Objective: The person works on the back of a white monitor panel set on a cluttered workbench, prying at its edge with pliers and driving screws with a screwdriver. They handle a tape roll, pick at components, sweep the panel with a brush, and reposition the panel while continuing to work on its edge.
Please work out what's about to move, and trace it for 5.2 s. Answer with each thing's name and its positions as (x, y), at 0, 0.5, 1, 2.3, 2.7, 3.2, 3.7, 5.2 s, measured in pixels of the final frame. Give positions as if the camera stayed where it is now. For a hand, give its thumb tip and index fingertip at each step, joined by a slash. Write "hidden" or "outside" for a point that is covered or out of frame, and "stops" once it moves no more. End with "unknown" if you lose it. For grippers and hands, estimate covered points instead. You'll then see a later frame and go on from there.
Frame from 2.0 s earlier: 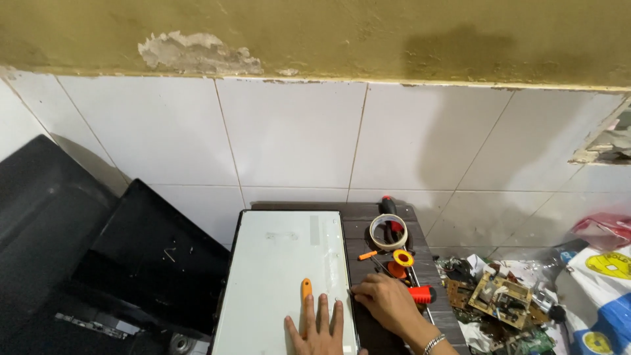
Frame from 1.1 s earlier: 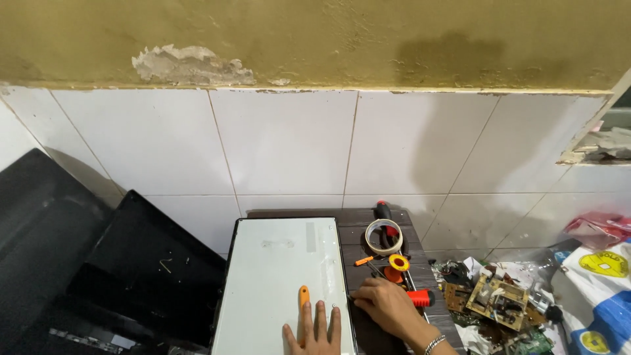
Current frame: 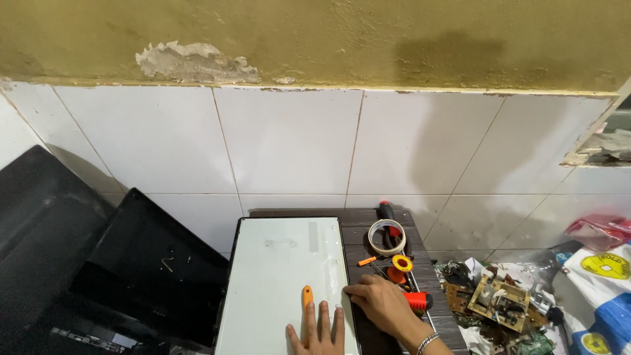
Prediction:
red utility knife: (403, 300) (407, 300) (410, 290) hidden (396, 288) (397, 286) (397, 264) (393, 252)
left hand: (338, 324)/(339, 304) (337, 322)/(341, 305) (341, 322)/(340, 306) (211, 279)/(215, 267) (182, 309)/(174, 318) (253, 286)/(225, 268) (362, 305)/(335, 269) (181, 292)/(173, 266)
right hand: (351, 295)/(346, 287) (355, 288)/(350, 278) (361, 268)/(356, 257) (369, 278)/(372, 280) (351, 273)/(356, 274) (356, 260)/(358, 264) (361, 237)/(360, 243) (357, 255)/(358, 258)

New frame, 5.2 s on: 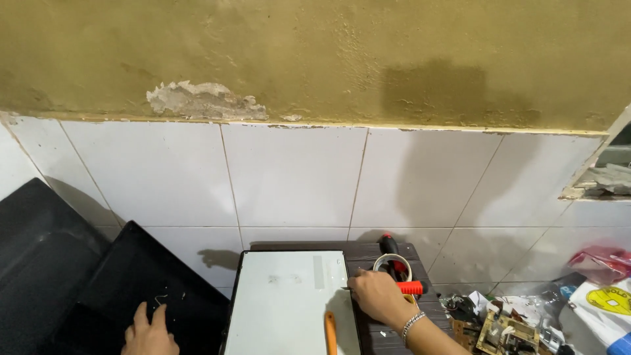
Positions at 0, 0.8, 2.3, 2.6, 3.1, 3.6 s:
red utility knife: (397, 287) (390, 284) (407, 318) (427, 285) (386, 267) (389, 267)
left hand: (172, 333)/(166, 303) (233, 310)/(218, 310) (383, 302)/(383, 295) (273, 290)/(270, 300) (179, 315)/(173, 330) (337, 326)/(329, 304)
right hand: (360, 290)/(361, 293) (361, 281)/(356, 283) (391, 292)/(401, 309) (376, 271)/(381, 279) (355, 269)/(354, 273) (362, 260)/(354, 262)

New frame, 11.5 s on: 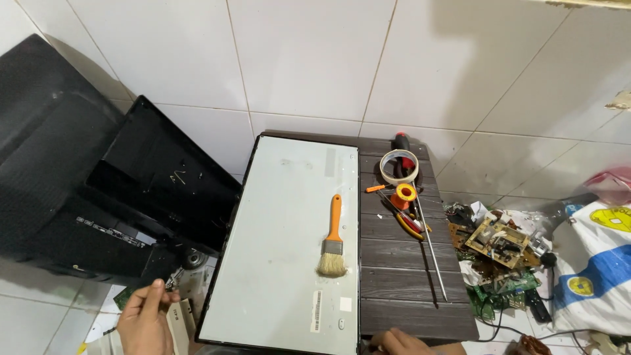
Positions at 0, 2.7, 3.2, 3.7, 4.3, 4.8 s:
red utility knife: hidden hidden (384, 265) (376, 242) (375, 243) (373, 248)
left hand: (158, 282)/(160, 289) (343, 198)/(352, 200) (343, 199)/(353, 200) (350, 209)/(352, 201) (342, 215)/(352, 212) (340, 231)/(349, 228)

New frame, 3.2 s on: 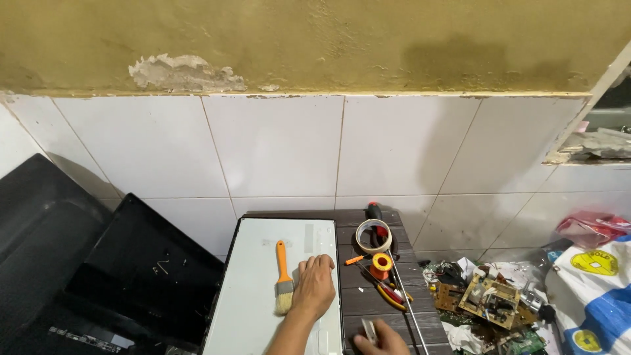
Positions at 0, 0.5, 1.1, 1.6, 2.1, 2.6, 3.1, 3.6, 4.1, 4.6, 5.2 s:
red utility knife: (372, 337) (359, 313) (358, 315) (357, 319) (354, 307) (352, 293) stops
left hand: (322, 271)/(332, 270) (331, 280)/(332, 271) (322, 288)/(331, 284) (321, 305)/(330, 301) (321, 318)/(327, 316) (326, 296)/(328, 292) (320, 302)/(325, 298) (315, 347)/(326, 345) (301, 322)/(308, 303) (329, 299)/(330, 298) (324, 304)/(329, 306)
right hand: (354, 336)/(365, 339) (337, 282)/(350, 287) (338, 283)/(349, 282) (336, 285)/(350, 278) (335, 273)/(345, 276) (332, 255)/(346, 262) (325, 260)/(343, 262) stops

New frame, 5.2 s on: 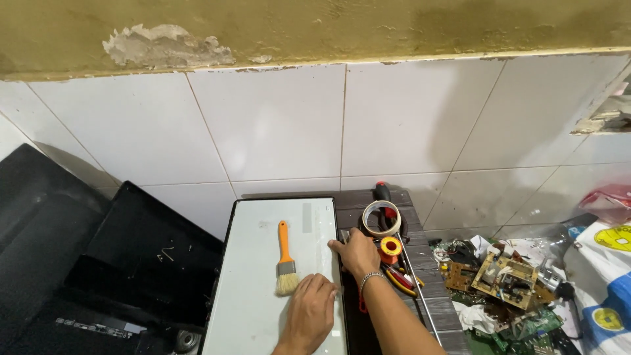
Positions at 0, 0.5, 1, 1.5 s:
red utility knife: (358, 278) (358, 279) (364, 287) (364, 257)
left hand: (331, 291)/(337, 293) (326, 310)/(336, 306) (336, 304)/(338, 303) (339, 305)/(338, 301)
right hand: (330, 241)/(346, 248) (329, 244)/(348, 247) (344, 252)/(358, 238) (303, 245)/(296, 232)

